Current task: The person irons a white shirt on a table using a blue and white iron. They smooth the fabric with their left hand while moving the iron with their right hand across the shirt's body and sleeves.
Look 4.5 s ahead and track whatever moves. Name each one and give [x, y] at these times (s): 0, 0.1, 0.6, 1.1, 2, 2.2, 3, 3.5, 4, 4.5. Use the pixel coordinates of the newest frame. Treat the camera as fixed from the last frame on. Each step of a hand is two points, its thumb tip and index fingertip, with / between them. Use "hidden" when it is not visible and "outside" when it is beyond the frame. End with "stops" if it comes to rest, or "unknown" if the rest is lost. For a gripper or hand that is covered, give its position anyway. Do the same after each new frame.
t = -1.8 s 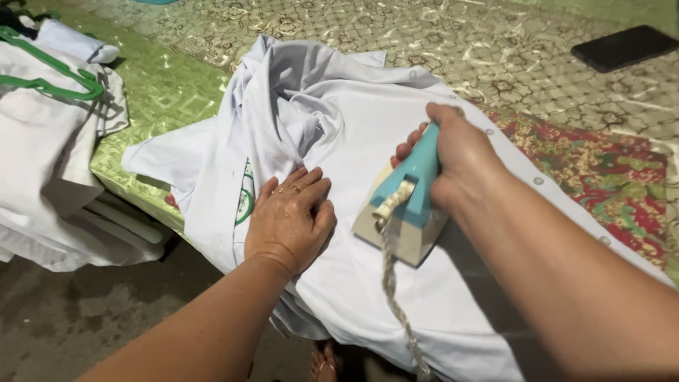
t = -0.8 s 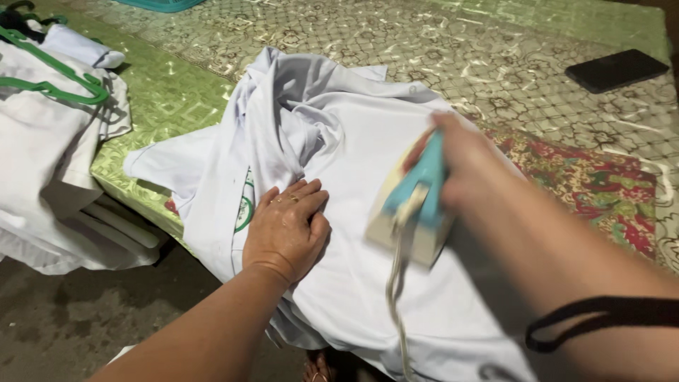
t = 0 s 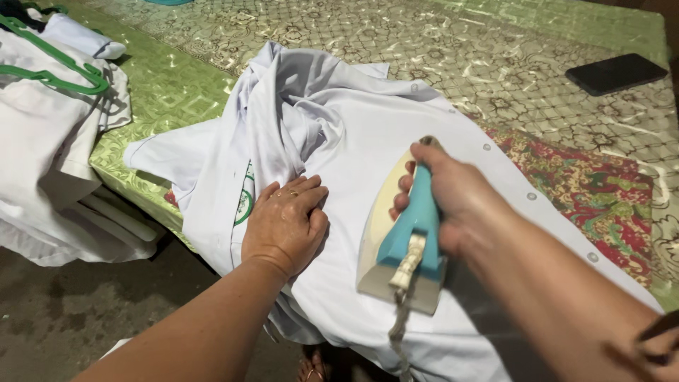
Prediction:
blue and white iron: [406, 228] [416, 206] [425, 263] [454, 253] [535, 313] [526, 274] [534, 323] [528, 300] [489, 223] [462, 178]
left hand: [316, 210]/[323, 193] [315, 210]/[323, 193] [310, 211]/[318, 196] [303, 215]/[315, 205] [302, 215]/[309, 208] [304, 216]/[311, 209] [298, 213]/[306, 207] [293, 213]/[300, 210] [295, 213]/[302, 208] [295, 207]/[295, 207]
right hand: [419, 149]/[414, 167] [427, 122]/[424, 141] [437, 188]/[429, 209] [473, 180]/[462, 201] [552, 246]/[548, 286] [537, 200]/[530, 237] [559, 241]/[536, 282] [553, 219]/[537, 270] [485, 146]/[488, 190] [453, 111]/[454, 147]

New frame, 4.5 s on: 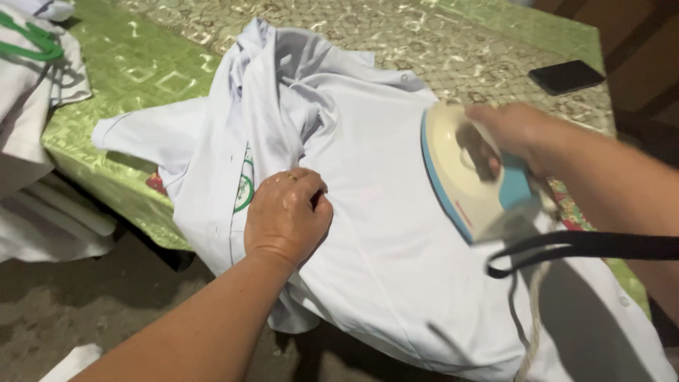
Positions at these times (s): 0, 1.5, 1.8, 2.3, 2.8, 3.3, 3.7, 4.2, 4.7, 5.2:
blue and white iron: [475, 175] [432, 259] [398, 197] [417, 188] [412, 232] [500, 356] [450, 324] [378, 220] [401, 254] [395, 248]
left hand: [319, 198]/[318, 198] [302, 191]/[306, 193] [305, 191]/[311, 194] [311, 191]/[316, 193] [316, 187]/[321, 188] [352, 206]/[347, 183] [316, 199]/[316, 175] [303, 203]/[301, 197] [300, 199]/[297, 195] [297, 201]/[294, 197]
right hand: [473, 113]/[468, 146] [393, 204]/[413, 226] [372, 135]/[396, 179] [399, 125]/[411, 166] [390, 171]/[404, 197] [462, 290]/[479, 321] [421, 256]/[443, 290] [356, 155]/[376, 188] [390, 245]/[419, 215] [387, 238]/[429, 218]

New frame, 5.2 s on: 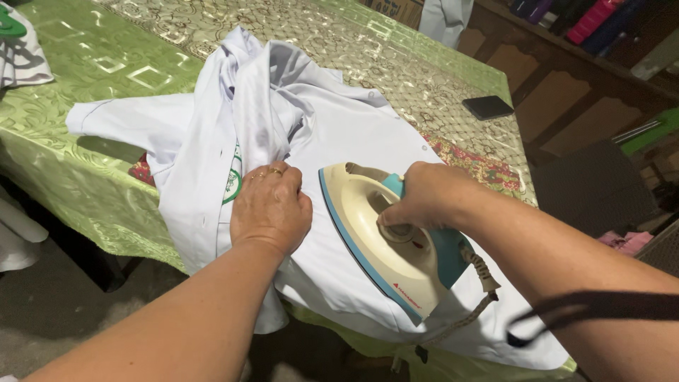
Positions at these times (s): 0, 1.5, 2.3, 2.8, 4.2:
blue and white iron: [390, 236] [410, 257] [400, 213] [407, 247] [459, 242]
left hand: [299, 195]/[295, 192] [296, 193]/[296, 186] [296, 201]/[296, 196] [297, 201]/[296, 201] [373, 235]/[354, 191]
right hand: [385, 226]/[417, 210] [397, 221]/[413, 202] [394, 178]/[412, 164] [400, 217]/[413, 205] [459, 209]/[473, 207]

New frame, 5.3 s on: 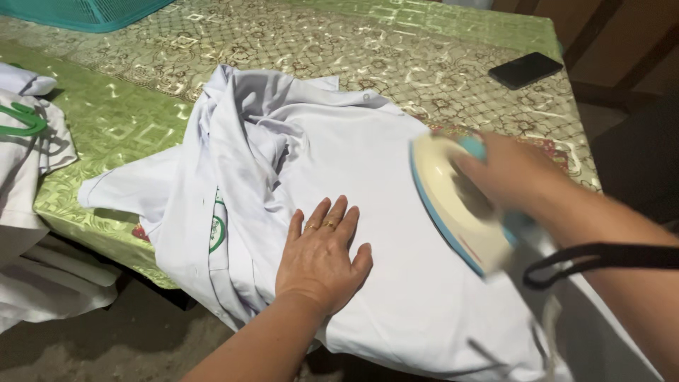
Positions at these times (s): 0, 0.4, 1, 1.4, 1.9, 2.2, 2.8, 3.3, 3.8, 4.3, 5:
blue and white iron: [467, 202] [487, 282] [432, 268] [465, 251] [466, 273] [464, 291] [429, 219] [415, 159] [392, 147] [370, 183] [364, 204]
left hand: [364, 246]/[350, 210] [363, 250]/[352, 209] [344, 241]/[343, 219] [341, 242]/[343, 217] [338, 242]/[340, 218] [328, 239]/[333, 218] [314, 231]/[315, 213] [315, 228]/[318, 211] [312, 228]/[317, 211] [304, 228]/[310, 214] [302, 230]/[301, 219]
right hand: [455, 159]/[477, 167] [472, 216]/[487, 251] [466, 171]/[457, 198] [500, 153]/[488, 179] [507, 179]/[496, 202] [482, 192]/[472, 217] [429, 144]/[424, 173] [408, 97]/[410, 117] [377, 89]/[377, 111] [337, 125]/[341, 153] [322, 159]/[327, 185]

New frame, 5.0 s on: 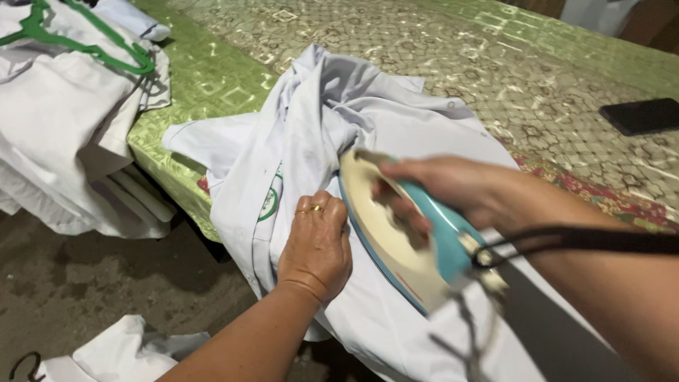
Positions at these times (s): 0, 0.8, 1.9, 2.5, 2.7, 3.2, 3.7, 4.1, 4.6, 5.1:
blue and white iron: [412, 231] [537, 277] [418, 153] [418, 153] [418, 153] [418, 153] [491, 208] [531, 342] [385, 271] [392, 355]
white shirt with green logo: [363, 212] [363, 212] [334, 178] [336, 176] [342, 182] [362, 214] [373, 226] [373, 226] [324, 205] [323, 199]
left hand: [340, 232]/[341, 221] [336, 226]/[341, 210] [296, 141]/[294, 135] [318, 137]/[323, 113] [365, 227]/[363, 221] outside/[419, 341] [426, 357]/[430, 342] [298, 222]/[279, 189] [291, 205]/[281, 175] [290, 209]/[284, 175]
right hand: [381, 170]/[378, 197] [504, 202]/[497, 234] [462, 143]/[469, 148] [495, 119]/[499, 125] [536, 204]/[557, 209] [565, 257]/[569, 248] [468, 148]/[468, 127] [537, 279]/[530, 255] [394, 191]/[419, 189] [435, 286]/[456, 289]

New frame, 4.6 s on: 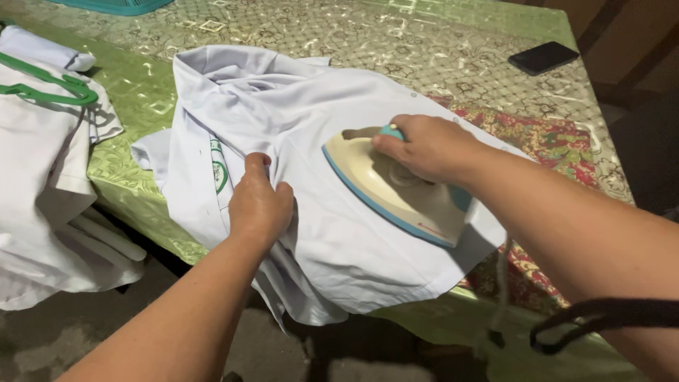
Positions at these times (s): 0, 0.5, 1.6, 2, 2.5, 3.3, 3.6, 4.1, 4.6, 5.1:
blue and white iron: [398, 186] [421, 251] [400, 193] [489, 280] [458, 217] [506, 222] [474, 153] [487, 167] [509, 187] [566, 256]
left hand: [280, 186]/[262, 162] [279, 190]/[265, 161] [322, 169]/[316, 134] [350, 189]/[337, 161] [350, 196]/[341, 165] [336, 196]/[338, 176] stops
right hand: [374, 144]/[393, 142] [429, 214]/[445, 217] [382, 159]/[402, 157] [477, 263]/[497, 261] [444, 187]/[468, 188] [495, 188]/[520, 201] [463, 119]/[484, 137] [475, 128]/[490, 143] [504, 150]/[514, 185] [566, 212]/[590, 236]

